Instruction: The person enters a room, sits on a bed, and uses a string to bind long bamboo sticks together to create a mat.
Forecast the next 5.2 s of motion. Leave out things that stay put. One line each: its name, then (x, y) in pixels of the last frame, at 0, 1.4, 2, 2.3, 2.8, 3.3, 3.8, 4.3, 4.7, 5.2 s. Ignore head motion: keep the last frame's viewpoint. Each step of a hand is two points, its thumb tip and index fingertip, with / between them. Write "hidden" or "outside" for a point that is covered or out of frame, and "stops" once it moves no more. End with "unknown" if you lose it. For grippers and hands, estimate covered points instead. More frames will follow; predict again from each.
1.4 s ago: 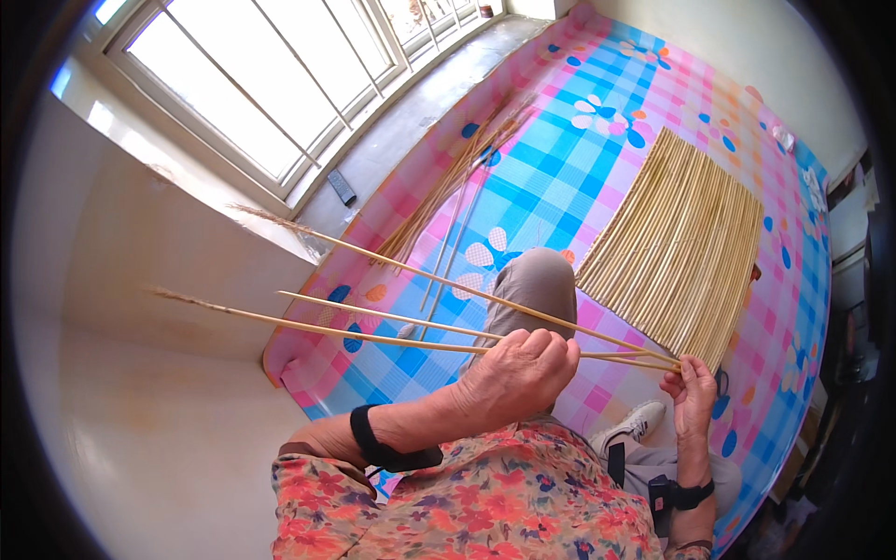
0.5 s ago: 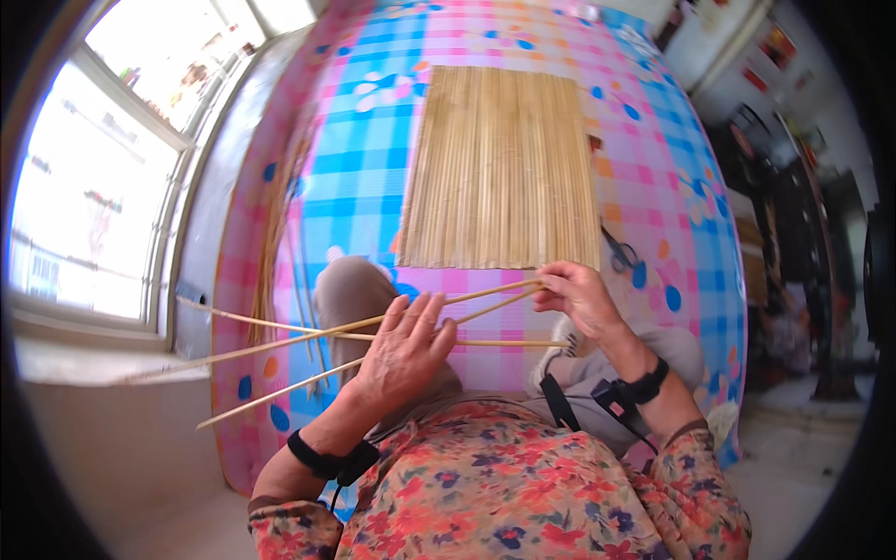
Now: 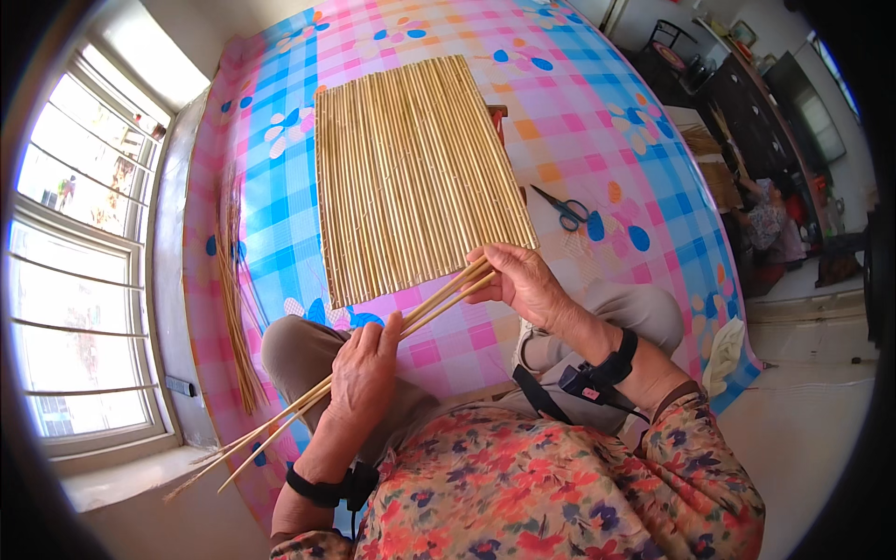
bunch of long bamboo sticks: (343, 375) (365, 356) (371, 370) (376, 373) (377, 329) (364, 289) (352, 276) (387, 239) (432, 238) (404, 234)
needle with white string: (577, 228) (577, 228) (577, 228) (577, 228) (577, 228) (593, 196) (634, 197) (739, 175) (698, 176) (524, 215)
left hand: (388, 349)/(395, 316) (366, 366)/(374, 330) (378, 370)/(384, 348) (393, 374)/(395, 348) (383, 337)/(382, 313) (397, 280)/(397, 256) (421, 246)/(415, 235) (442, 222)/(446, 207) (502, 220)/(498, 214) (450, 223)/(444, 217)
right hand: (489, 255)/(473, 261) (495, 268)/(466, 275) (523, 256)/(508, 255) (692, 220)/(682, 216) (569, 267)/(568, 267) (561, 253)/(563, 253) (601, 283)/(603, 285) (643, 277)/(647, 271) (597, 270)/(601, 268) (536, 186)/(514, 181)

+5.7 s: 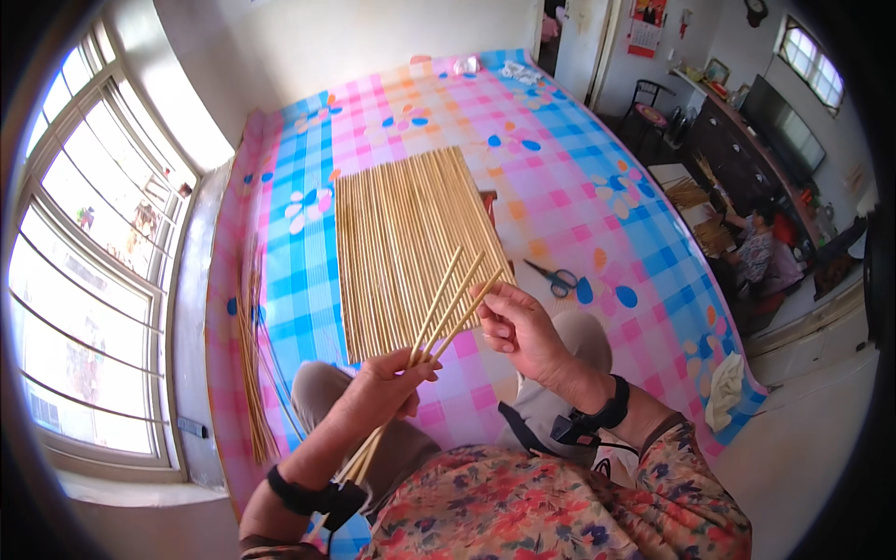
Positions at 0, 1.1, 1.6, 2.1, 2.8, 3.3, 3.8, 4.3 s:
bunch of long bamboo sticks: (399, 392) (429, 406) (416, 423) (414, 429) (409, 426) (409, 429) (412, 434) (412, 437)
single long bamboo stick: (398, 378) (399, 348) stops
needle with white string: (484, 297) (469, 308) (482, 332) (469, 323) (457, 329) (457, 332) (461, 338) (463, 341)
left hand: (429, 366)/(437, 372) (443, 308)/(432, 293) (452, 345)/(460, 356) (453, 363)/(462, 371) (446, 355)/(460, 365) (450, 360)/(461, 370) (457, 362)/(471, 365) (457, 366)/(472, 369)
right hand: (491, 298)/(481, 297) (477, 322)/(479, 334) (502, 346)/(488, 338) (491, 345)/(492, 340) (482, 363)/(472, 350) (483, 365)/(471, 361) (489, 373)/(476, 360) (488, 375)/(477, 362)

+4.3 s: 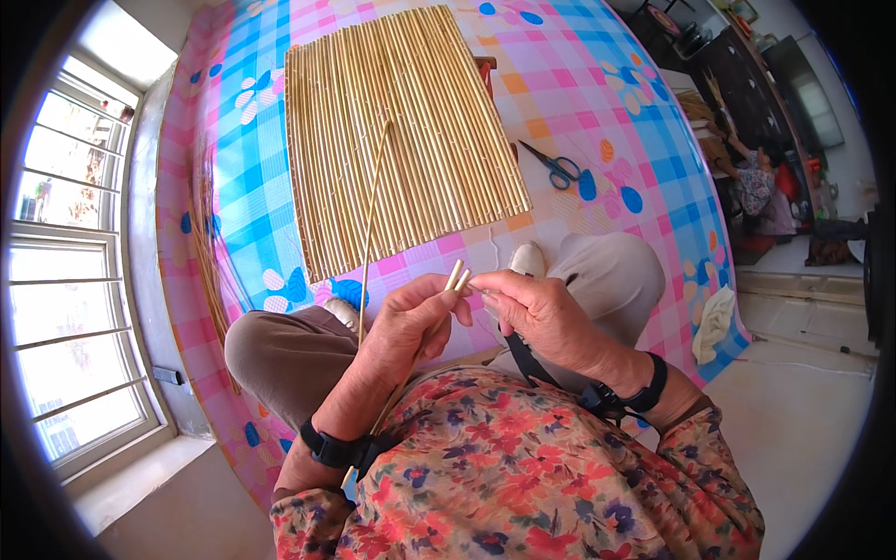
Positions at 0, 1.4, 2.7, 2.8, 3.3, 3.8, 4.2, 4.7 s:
needle with white string: (469, 286) (476, 292) (489, 305) (491, 306) (490, 307) (492, 310) (494, 310) (487, 302)
left hand: (449, 291)/(468, 293) (459, 300)/(471, 303) (462, 307)/(473, 310) (459, 306)/(472, 310) (461, 308)/(474, 312) (462, 310)/(476, 313) (457, 304)/(466, 313) (459, 300)/(474, 309)
right hand: (490, 303)/(475, 284) (487, 299)/(487, 299) (511, 317)/(500, 305) (509, 319)/(500, 313) (508, 320)/(498, 316) (506, 321)/(496, 315) (508, 322)/(504, 316) (506, 315)/(496, 309)

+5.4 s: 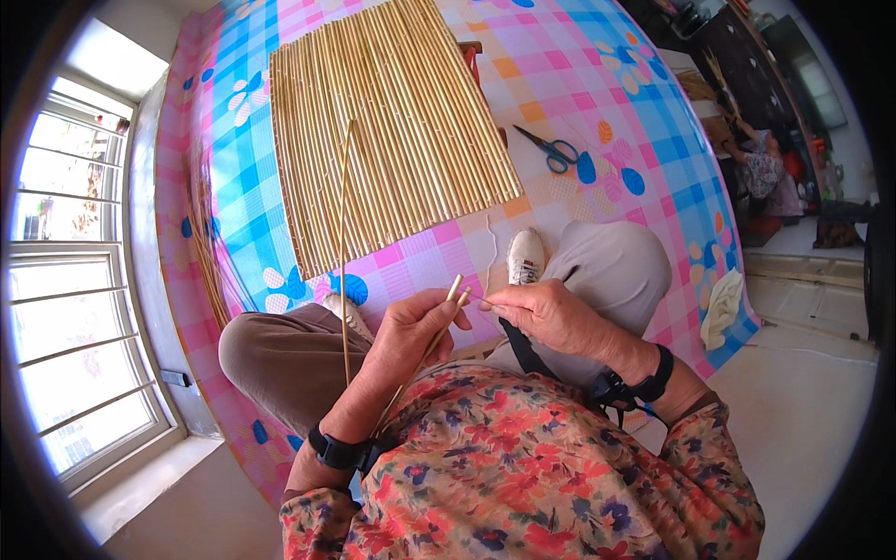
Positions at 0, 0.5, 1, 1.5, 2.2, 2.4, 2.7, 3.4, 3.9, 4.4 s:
bunch of long bamboo sticks: (400, 388) (401, 390) (401, 391) (404, 391) (407, 383) (372, 379) (346, 345) (347, 364) (358, 432) (377, 427)
single long bamboo stick: (343, 269) (343, 269) (343, 269) (343, 269) (343, 269) (343, 269) (320, 262) (358, 278) (391, 383) (389, 427)
needle with white string: (480, 300) (480, 300) (480, 302) (483, 303) (484, 301) (502, 324) (526, 272) (487, 196) (480, 221) (453, 266)
left hand: (450, 305)/(468, 305) (451, 305)/(467, 296) (455, 310)/(468, 304) (459, 313)/(472, 308) (464, 307)/(474, 310) (428, 288)/(440, 289) (377, 239)/(382, 247) (397, 255)/(398, 263) (385, 369)/(395, 374) (436, 343)/(445, 344)
right hand: (499, 312)/(489, 302) (500, 313)/(488, 304) (499, 318)/(492, 310) (500, 317)/(492, 309) (495, 307)/(494, 305) (505, 318)/(506, 317) (540, 285)/(528, 284) (511, 206)/(505, 207) (497, 222)/(487, 227) (459, 275)/(452, 275)

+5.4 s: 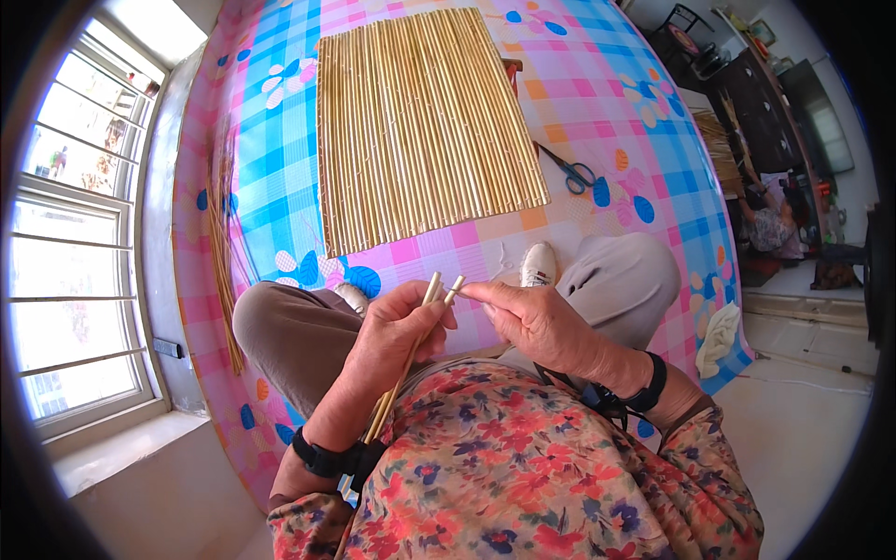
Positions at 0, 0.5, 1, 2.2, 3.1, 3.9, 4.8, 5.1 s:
bunch of long bamboo sticks: (395, 388) (390, 384) (386, 384) (386, 389) (357, 352) (335, 313) (368, 305) (373, 277)
needle with white string: (461, 293) (448, 287) (439, 286) (449, 301) (541, 234) hidden (597, 278) (607, 233)
left hand: (438, 299)/(444, 306) (427, 292)/(436, 297) (420, 290)/(431, 293) (430, 305)/(436, 309) (388, 260)/(402, 259) (410, 262)/(412, 256) (449, 257)/(447, 245) (437, 238)/(433, 227)
right hand: (490, 311)/(469, 287) (477, 311)/(455, 282) (473, 307)/(444, 276) (468, 319)/(456, 310) (564, 238)/(545, 234) (661, 274)/(660, 276) (594, 284)/(593, 285) (599, 241)/(599, 240)

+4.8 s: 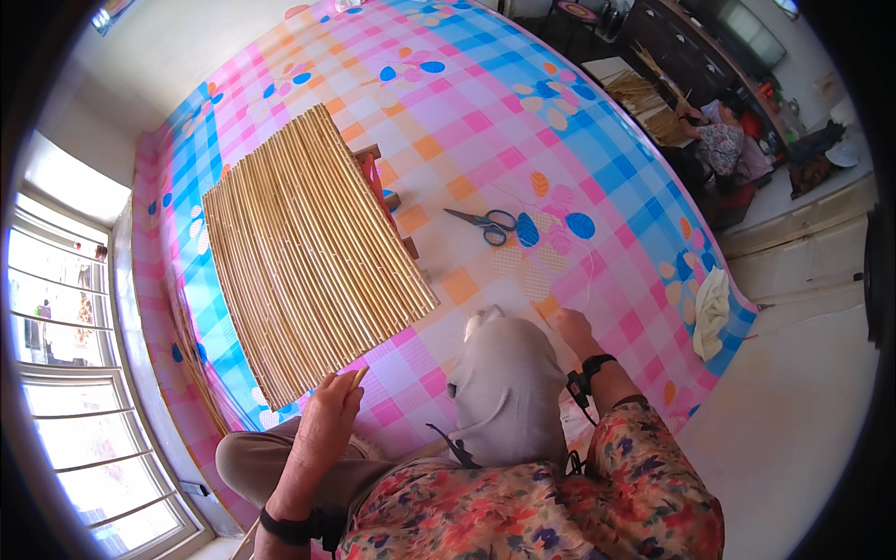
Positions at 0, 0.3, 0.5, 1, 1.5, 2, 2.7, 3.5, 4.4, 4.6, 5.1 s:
bunch of long bamboo sticks: (305, 455) (300, 435) (288, 402) (285, 291) (281, 268) (267, 278) (273, 271) (271, 267) (294, 286) (284, 292) (231, 343)
needle with white string: (560, 311) (553, 264) (543, 245) (539, 260) (541, 271) (544, 280) (513, 313) (511, 306) (496, 310) (489, 291) (395, 390)
left hand: (361, 392)/(358, 379) (346, 377)/(343, 365) (339, 336)/(336, 325) (350, 238)/(356, 216) (374, 242)/(364, 209) (384, 263)/(366, 220) (401, 240)/(396, 212) (383, 239)/(360, 197) (359, 241)/(347, 215) (352, 247)/(338, 223) (366, 349)/(411, 344)
right hand: (559, 318)/(559, 319) (548, 276)/(548, 274) (540, 258)/(540, 255) (540, 268)/(542, 266) (546, 278)/(546, 277) (547, 281)/(547, 270) (533, 317)/(527, 309) (521, 308)/(514, 297) (506, 310)/(497, 298) (493, 299)/(482, 284) (404, 399)/(397, 390)

